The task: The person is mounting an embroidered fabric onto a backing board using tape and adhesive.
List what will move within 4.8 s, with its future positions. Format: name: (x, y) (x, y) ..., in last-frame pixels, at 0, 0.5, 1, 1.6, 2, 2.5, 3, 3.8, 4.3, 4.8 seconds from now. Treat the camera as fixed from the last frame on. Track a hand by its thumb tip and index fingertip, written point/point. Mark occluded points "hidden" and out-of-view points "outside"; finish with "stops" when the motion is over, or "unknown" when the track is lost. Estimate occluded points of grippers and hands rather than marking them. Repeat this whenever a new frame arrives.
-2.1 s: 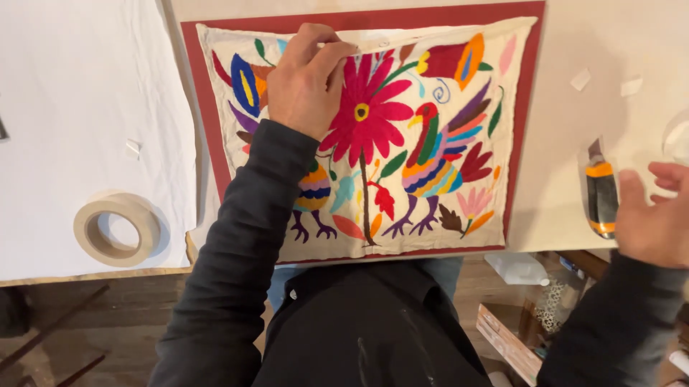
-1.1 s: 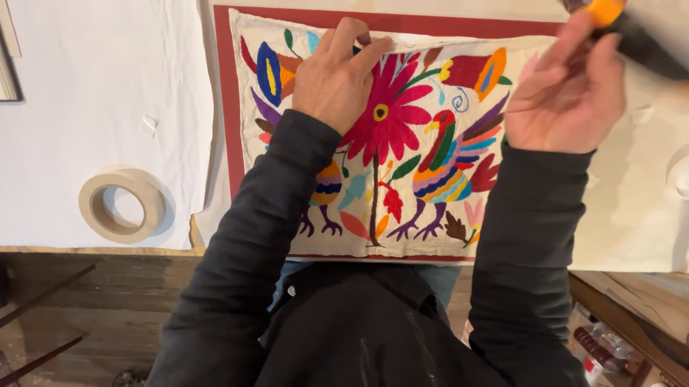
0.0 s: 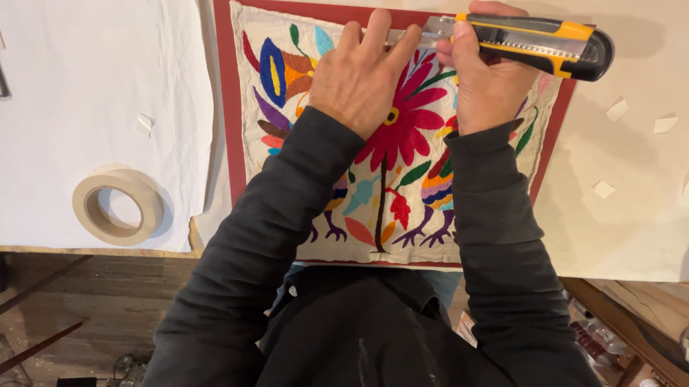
yellow and black utility knife: (524, 44) (514, 45) (512, 47) (513, 47) (513, 46) (513, 44) (515, 45) (515, 45) (516, 32) (518, 35)
left hand: (388, 57)/(408, 22) (378, 59)/(398, 34) stops
right hand: (463, 28)/(476, 11) (452, 31)/(470, 12) (450, 33)/(468, 14) (453, 34)/(470, 14) (451, 34)/(468, 15) (451, 33)/(469, 13) (452, 32)/(472, 12) (451, 34)/(469, 15) (438, 32)/(453, 22) (440, 30)/(459, 13)

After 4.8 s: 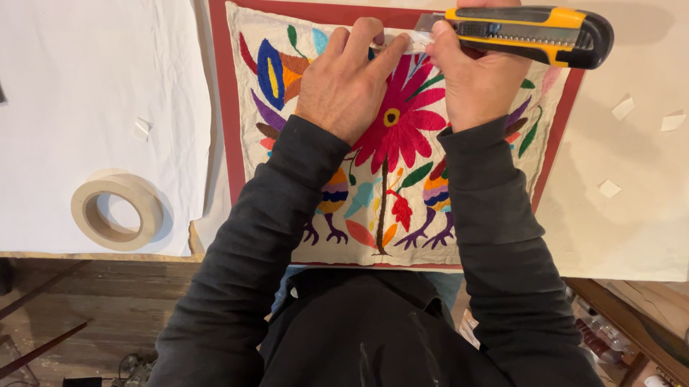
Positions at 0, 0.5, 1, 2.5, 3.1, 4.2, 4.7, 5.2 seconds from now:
right hand: (439, 28)/(458, 10) (439, 28)/(457, 13) (435, 24)/(446, 23) stops

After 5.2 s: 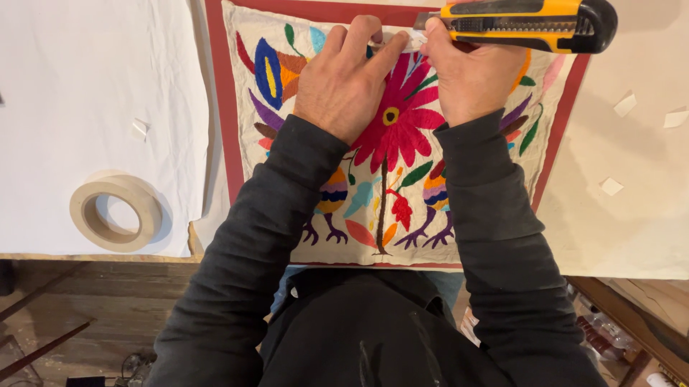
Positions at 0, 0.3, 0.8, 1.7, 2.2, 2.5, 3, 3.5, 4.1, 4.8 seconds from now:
yellow and black utility knife: (520, 23) (520, 22) (520, 22) (517, 20) (598, 20) (678, 158) (661, 172) (656, 179) stops
left hand: (380, 56)/(395, 28) (382, 56)/(395, 28) (379, 57)/(397, 30) (376, 57)/(397, 29) (379, 61)/(389, 44) (382, 62)/(393, 49) (388, 71)/(394, 59) (387, 77)/(398, 58) (384, 81)/(397, 60) (386, 82)/(396, 61)
right hand: (433, 23)/(442, 20) (433, 23)/(442, 22) (434, 21)/(441, 22) (426, 26)/(435, 25) (514, 39)/(522, 45) (629, 184)/(639, 176) (616, 212)/(625, 209) (462, 86)/(451, 68) (421, 51)/(428, 50) (588, 23)/(592, 29)

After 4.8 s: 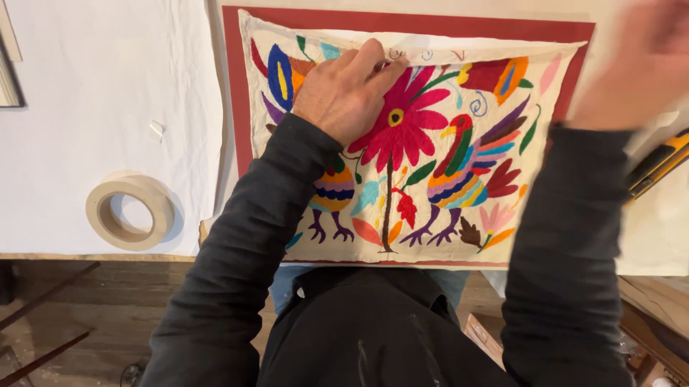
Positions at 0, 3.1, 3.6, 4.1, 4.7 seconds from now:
colorful embroidered fabric: (393, 144) (399, 127) (399, 137) (399, 150) (400, 154)
left hand: (387, 76)/(397, 56) (345, 104)/(345, 99) unknown

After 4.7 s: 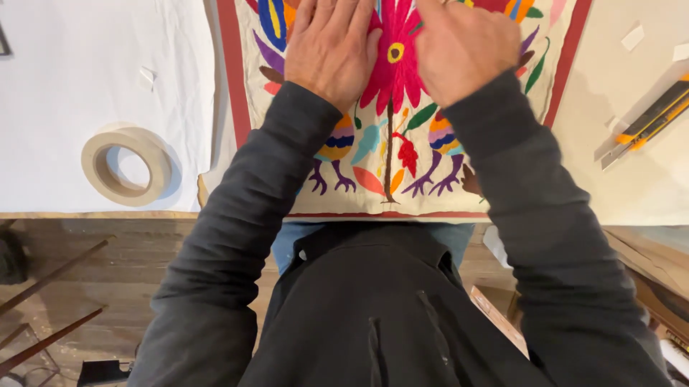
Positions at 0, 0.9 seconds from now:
left hand: (374, 27)/outside (404, 30)/outside
right hand: (434, 28)/(424, 8) (481, 23)/(490, 3)

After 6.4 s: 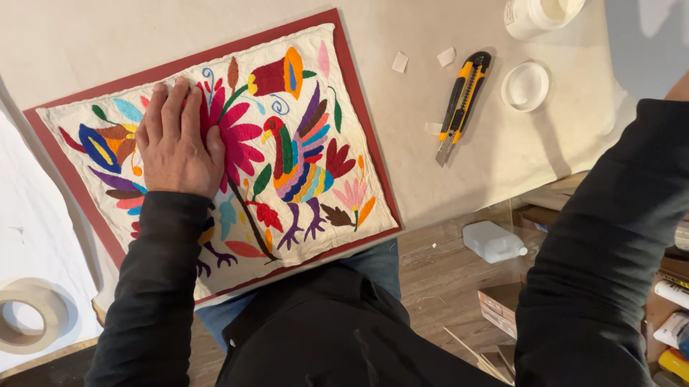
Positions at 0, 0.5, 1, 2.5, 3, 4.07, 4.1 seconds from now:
colorful embroidered fabric: (224, 161) (224, 161) (224, 161) (216, 177) (219, 178) (224, 182) (224, 182)
thin wooden skewer: hidden hidden hidden (297, 47) (294, 46) (356, 35) (357, 41)
left hand: (213, 131)/(195, 91) (214, 133)/(195, 93) (217, 129)/(179, 91) (210, 133)/(201, 118) (212, 134)/(202, 118) (208, 134)/(194, 117) (209, 134)/(194, 117)

